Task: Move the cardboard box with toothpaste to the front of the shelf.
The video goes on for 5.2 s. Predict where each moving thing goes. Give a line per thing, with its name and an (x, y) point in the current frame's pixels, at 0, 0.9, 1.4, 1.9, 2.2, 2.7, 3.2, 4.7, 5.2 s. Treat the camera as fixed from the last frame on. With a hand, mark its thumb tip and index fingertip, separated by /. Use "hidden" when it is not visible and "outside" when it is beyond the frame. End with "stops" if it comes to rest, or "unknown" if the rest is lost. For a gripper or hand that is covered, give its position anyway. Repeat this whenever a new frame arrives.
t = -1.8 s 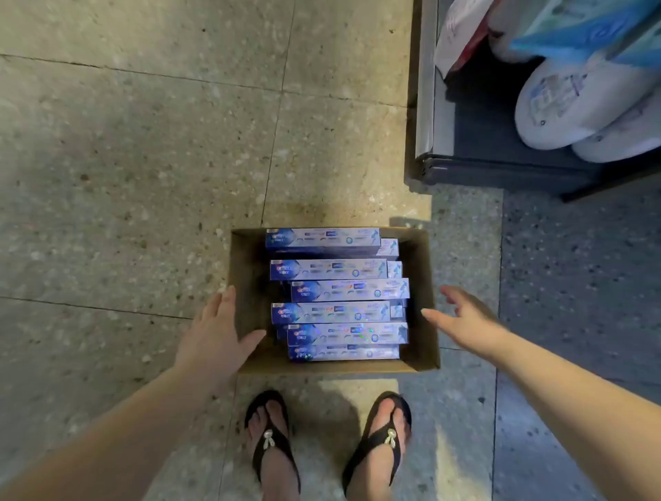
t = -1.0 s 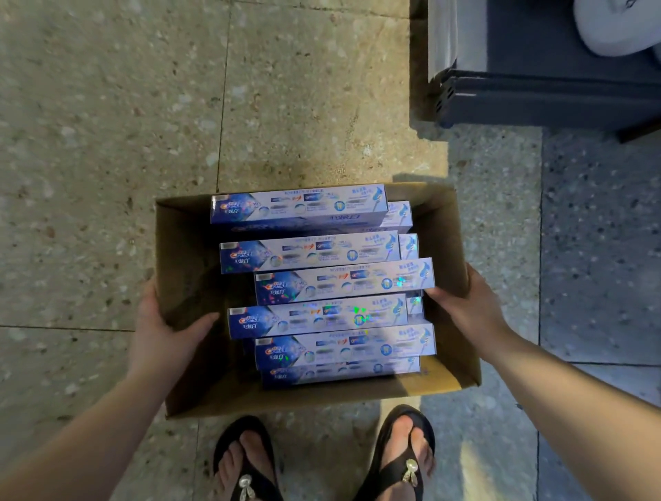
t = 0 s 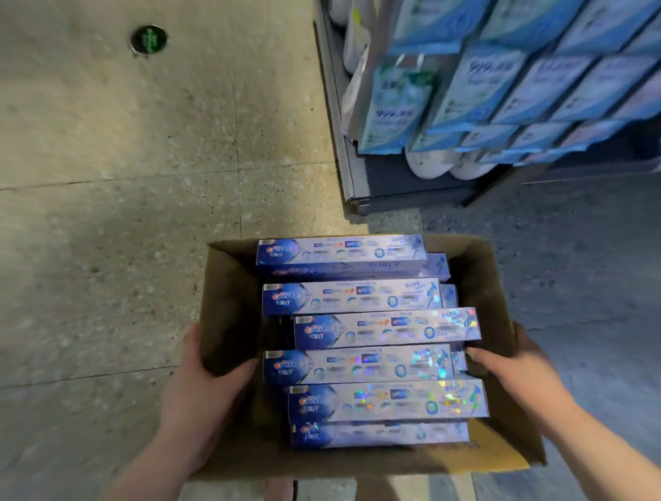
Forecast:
open brown cardboard box: (359, 357) hidden hidden hidden hidden hidden hidden outside outside
blue Crest toothpaste box: (387, 401) hidden hidden hidden hidden hidden hidden outside outside
blue Crest toothpaste box: (357, 365) hidden hidden hidden hidden hidden hidden outside outside
blue Crest toothpaste box: (387, 327) hidden hidden hidden hidden hidden hidden outside outside
blue Crest toothpaste box: (352, 296) hidden hidden hidden hidden hidden hidden outside outside

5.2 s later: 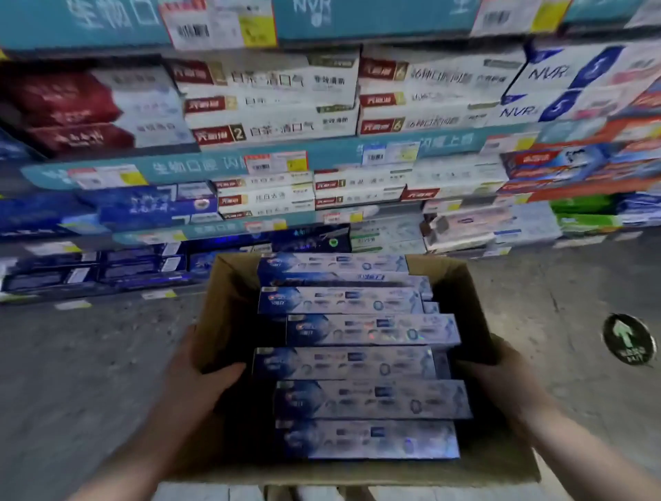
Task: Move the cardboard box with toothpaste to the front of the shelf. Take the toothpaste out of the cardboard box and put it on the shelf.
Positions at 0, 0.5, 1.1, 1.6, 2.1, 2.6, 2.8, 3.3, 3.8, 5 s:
open brown cardboard box: (346, 369) (327, 340) (328, 340) (327, 340) (328, 340) (328, 340) (328, 340) (328, 340) (328, 340) hidden
blue Crest toothpaste box: (372, 399) (345, 360) (342, 358) (342, 362) (340, 362) (340, 362) (339, 363) (353, 366) (363, 353) hidden
blue Crest toothpaste box: (344, 364) (327, 341) (329, 344) (329, 349) (330, 348) (330, 348) (330, 347) (334, 347) (323, 371) hidden
blue Crest toothpaste box: (373, 331) (343, 318) (340, 327) (340, 333) (340, 332) (340, 332) (340, 332) (340, 332) (340, 332) hidden
blue Crest toothpaste box: (341, 301) (323, 303) (324, 316) (325, 321) (325, 321) (325, 321) (325, 321) (325, 321) (325, 321) hidden
left hand: (246, 371)/(209, 328) (268, 352)/(245, 334) (283, 353)/(271, 340) (287, 359)/(267, 344) (310, 382)/(305, 371) (306, 360)/(302, 342) (306, 359)/(301, 339) (310, 363)/(302, 340) (298, 386)/(298, 371) unknown

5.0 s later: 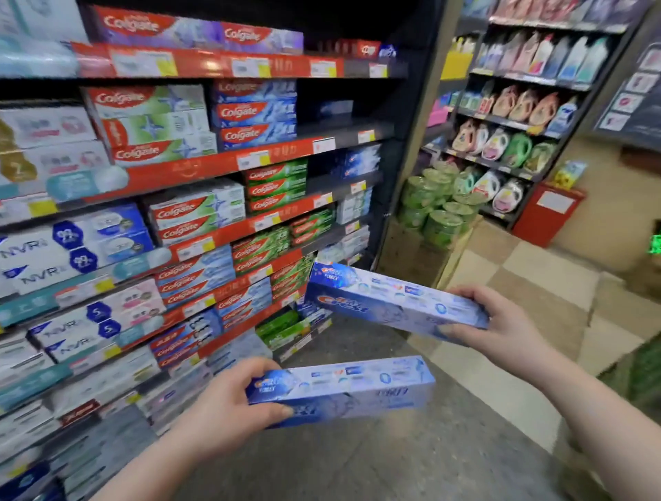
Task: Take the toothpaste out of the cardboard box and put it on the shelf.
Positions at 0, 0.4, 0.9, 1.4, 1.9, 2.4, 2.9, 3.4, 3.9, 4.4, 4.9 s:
blue Crest toothpaste box: (397, 303) (455, 206) (440, 127) (405, 106) (368, 111) (369, 116) (383, 113) stops
blue Crest toothpaste box: (341, 390) (412, 262) (415, 183) (411, 138) (392, 111) (392, 108) (376, 98) (376, 103) (371, 105) (376, 103) (385, 101)
left hand: (295, 419)/(294, 360) (386, 268)/(378, 251) (394, 185)/(391, 172) (406, 150)/(386, 148) (387, 116)/(367, 118) (387, 117)/(367, 117) (357, 105)/(358, 99) (360, 104)/(360, 98) (356, 107)/(352, 98) (356, 105)/(338, 95) (367, 167)/(349, 166)
right hand: (433, 334)/(443, 305) (478, 233)/(483, 216) (450, 149)/(454, 135) (411, 113)/(407, 103) (375, 117)/(370, 108) (375, 121)/(368, 116) (389, 123)/(386, 102) (393, 136)/(386, 125) (389, 135)/(383, 126) (394, 131)/(387, 122) (382, 153)/(372, 143)

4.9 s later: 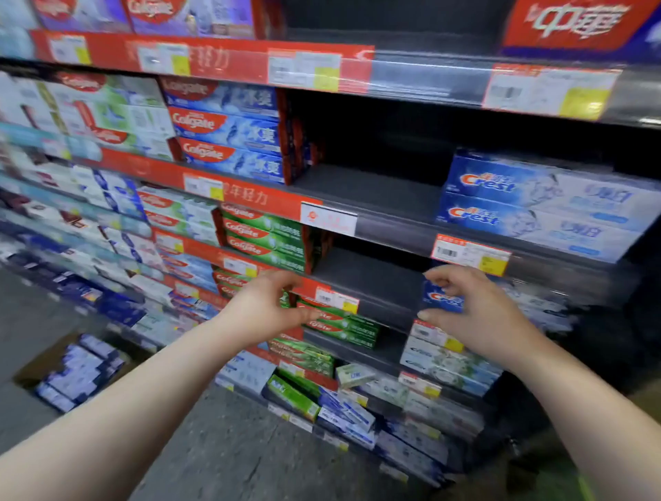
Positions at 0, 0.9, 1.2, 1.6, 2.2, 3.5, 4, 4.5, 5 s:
blue Crest toothpaste box: hidden hidden hidden hidden outside (68, 361) (86, 358) (63, 331) outside
blue Crest toothpaste box: hidden hidden hidden hidden (47, 332) (47, 332) (65, 343) (16, 328) outside
left hand: (323, 307)/(305, 276) outside outside outside outside (52, 355)/(59, 348) (73, 360)/(83, 347) (15, 364)/(29, 351) outside
right hand: (417, 311)/(418, 273) outside outside outside (15, 329)/(32, 322) (84, 380)/(98, 371) (99, 383)/(110, 375) (77, 357)/(89, 348) outside/(8, 299)

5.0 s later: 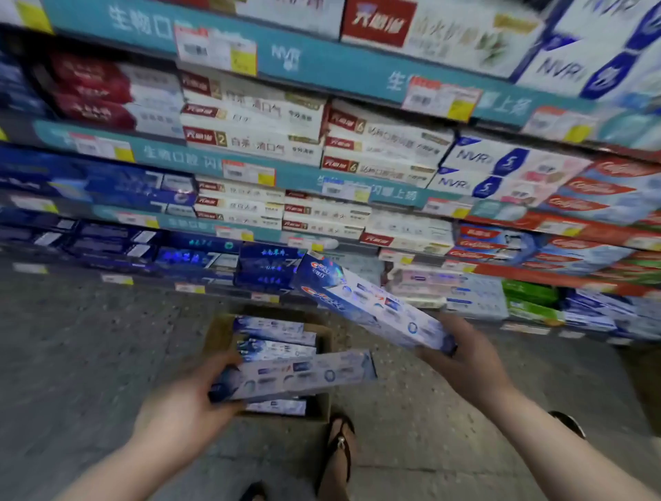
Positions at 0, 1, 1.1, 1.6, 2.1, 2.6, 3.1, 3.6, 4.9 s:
blue Crest toothpaste box: (374, 303) hidden hidden hidden outside outside outside outside outside
blue Crest toothpaste box: (294, 375) hidden hidden hidden outside outside outside outside outside

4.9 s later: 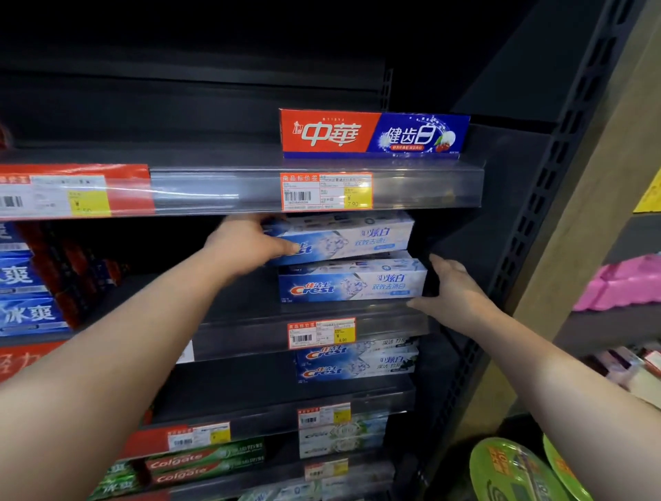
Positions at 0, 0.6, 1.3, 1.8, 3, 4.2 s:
blue Crest toothpaste box: (352, 281) (352, 281) (353, 286) (353, 284) (352, 262) hidden
blue Crest toothpaste box: (339, 237) (359, 251) (353, 253) (353, 251) (353, 233) hidden
left hand: (303, 249)/(286, 222) (320, 252)/(317, 225) (300, 278)/(279, 263) (305, 273)/(285, 287) (308, 261)/(289, 268) outside
right hand: (406, 298)/(430, 248) (407, 301)/(418, 257) (401, 284)/(411, 256) (399, 272)/(409, 266) (390, 266)/(407, 251) outside

